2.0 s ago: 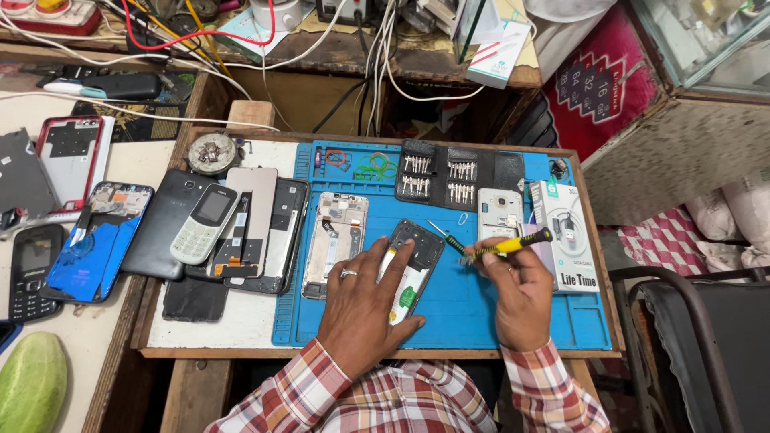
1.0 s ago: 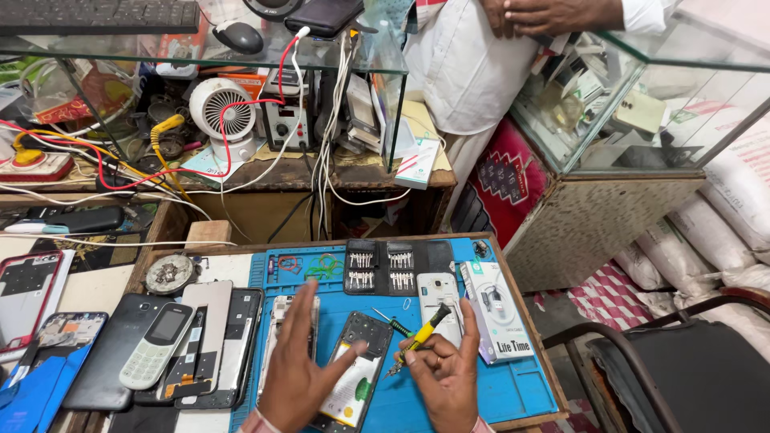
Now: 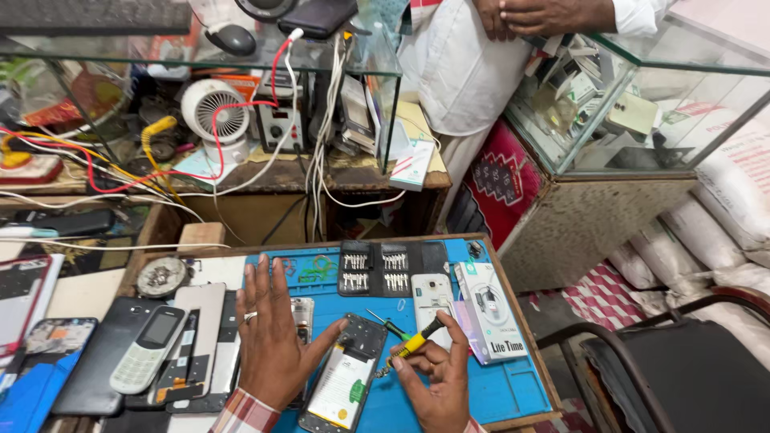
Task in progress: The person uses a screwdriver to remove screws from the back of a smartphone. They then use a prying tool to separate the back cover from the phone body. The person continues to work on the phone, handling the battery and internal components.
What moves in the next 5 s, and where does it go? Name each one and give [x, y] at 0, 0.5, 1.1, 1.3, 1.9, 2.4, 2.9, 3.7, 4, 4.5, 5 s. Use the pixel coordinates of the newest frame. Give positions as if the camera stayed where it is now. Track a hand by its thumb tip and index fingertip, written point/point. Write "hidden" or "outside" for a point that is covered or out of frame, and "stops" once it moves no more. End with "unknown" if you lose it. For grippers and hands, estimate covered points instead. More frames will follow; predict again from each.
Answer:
yellow and black screwdriver: [414, 344] [409, 346] [406, 345] [407, 341] [433, 297] [389, 271] [367, 273] [364, 276] [353, 282] stops
opened black smartphone with white battery: [344, 375] [353, 363] [352, 363] stops
left hand: [344, 324]/[272, 261] [345, 394]/[337, 353] [354, 406]/[341, 367] [369, 414]/[340, 356] [372, 408]/[339, 349] [370, 411]/[338, 357] stops
right hand: [400, 362]/[440, 314] [397, 363]/[434, 315] [395, 362]/[430, 315] [394, 359]/[430, 314] [424, 311]/[455, 267] [383, 287]/[403, 247] [363, 288]/[377, 247] [360, 291]/[373, 252] [353, 298]/[353, 256] stops

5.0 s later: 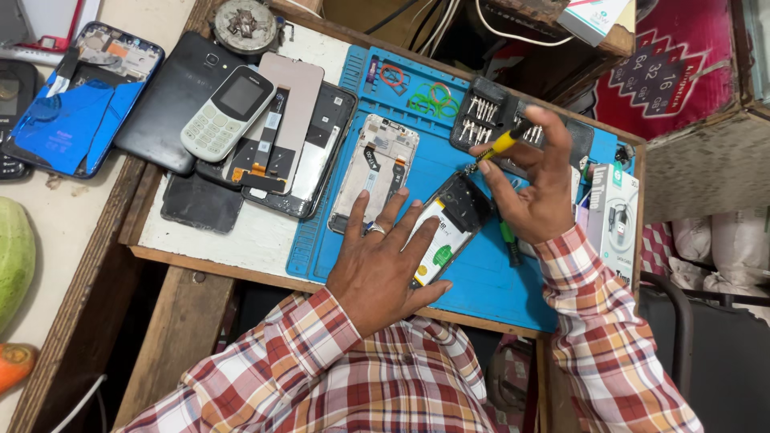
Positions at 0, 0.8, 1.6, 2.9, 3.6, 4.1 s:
yellow and black screwdriver: [502, 143] [511, 135] [503, 151] [510, 142] [515, 133] [503, 133]
right hand: [481, 162]/[530, 110] [484, 157]/[548, 103] [471, 161]/[532, 116] [476, 162]/[542, 105] [482, 153]/[551, 97] [477, 162]/[533, 97]

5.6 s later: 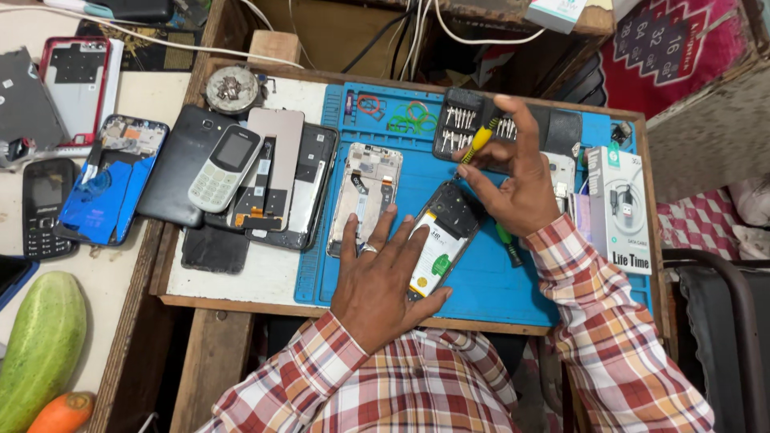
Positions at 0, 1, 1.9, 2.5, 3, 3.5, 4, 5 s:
yellow and black screwdriver: [480, 140] [472, 141] [461, 144] [476, 146] [480, 140] [467, 145] [474, 143] [477, 144]
right hand: [460, 167]/[500, 95] [450, 170]/[486, 102] [455, 173]/[483, 111] [459, 170]/[491, 111] [459, 166]/[498, 101] [457, 173]/[481, 106] [454, 166]/[492, 107] [451, 168]/[494, 100]

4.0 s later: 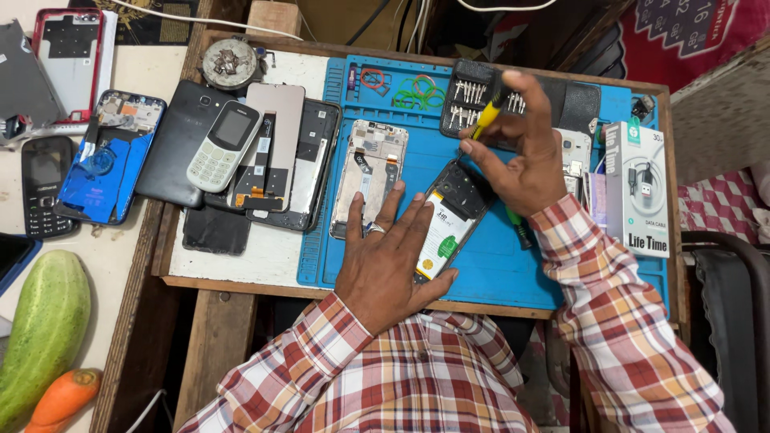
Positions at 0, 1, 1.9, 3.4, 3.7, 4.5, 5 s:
left hand: [454, 274]/[423, 205] [455, 276]/[426, 208] [452, 276]/[422, 208] [452, 297]/[423, 238] [451, 292]/[423, 235] stops
right hand: [465, 142]/[509, 75] [462, 144]/[511, 68] [459, 153]/[493, 80] [481, 146]/[536, 70] [474, 145]/[526, 74] [468, 141]/[525, 74] [460, 140]/[501, 69]

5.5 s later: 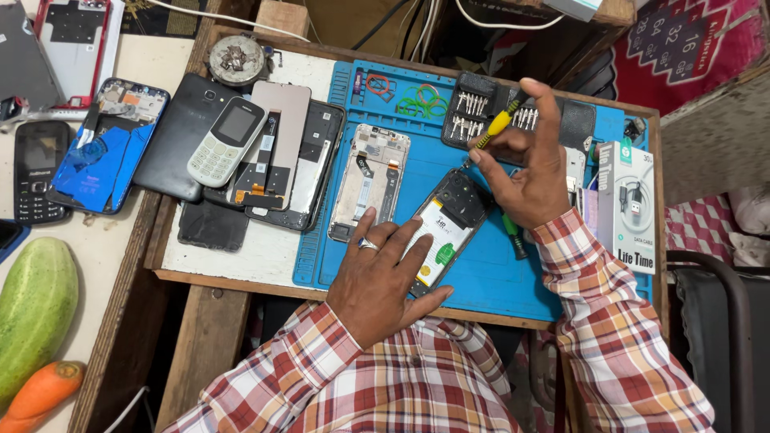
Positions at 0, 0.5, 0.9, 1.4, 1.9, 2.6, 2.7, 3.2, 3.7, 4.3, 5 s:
yellow and black screwdriver: [498, 124] [483, 130] [486, 131] [482, 136] [495, 131] [488, 132] [487, 131] [497, 124] [481, 134] stops
right hand: [475, 151]/[529, 83] [462, 158]/[500, 90] [467, 157]/[509, 87] [460, 166]/[505, 93] [477, 161]/[518, 91] [478, 160]/[508, 92] [478, 159]/[505, 89] [472, 155]/[523, 85] [469, 161]/[502, 92] [465, 164]/[493, 92] [465, 162]/[492, 87]

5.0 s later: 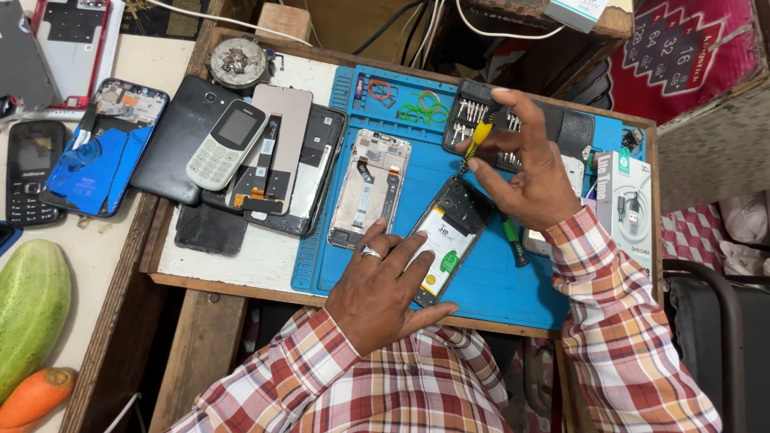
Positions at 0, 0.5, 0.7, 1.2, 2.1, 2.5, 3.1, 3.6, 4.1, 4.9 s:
yellow and black screwdriver: [480, 133] [494, 133] [485, 132] [482, 132] [586, 216] [572, 218] [548, 238] [553, 229] [585, 223] [558, 209]
opened black smartphone with white battery: [446, 239] [447, 238] [448, 239] [448, 236] [452, 244] [452, 242] [455, 262] [435, 277] [459, 263] [459, 273]
left hand: [453, 314]/[423, 257] [453, 310]/[426, 254] [453, 310]/[426, 254] [453, 308]/[426, 255] [448, 307]/[440, 231] [459, 304]/[444, 217] [456, 301]/[461, 199] [422, 322]/[455, 230] [427, 300]/[471, 219] [456, 313]/[452, 247]
right hand: [467, 166]/[495, 91] [473, 159]/[523, 98] [466, 161]/[507, 92] [466, 159]/[500, 97] [553, 225]/[634, 191] [542, 237]/[618, 191] [528, 259]/[567, 205] [534, 249]/[575, 201] [561, 237]/[646, 197] [533, 222]/[601, 192]

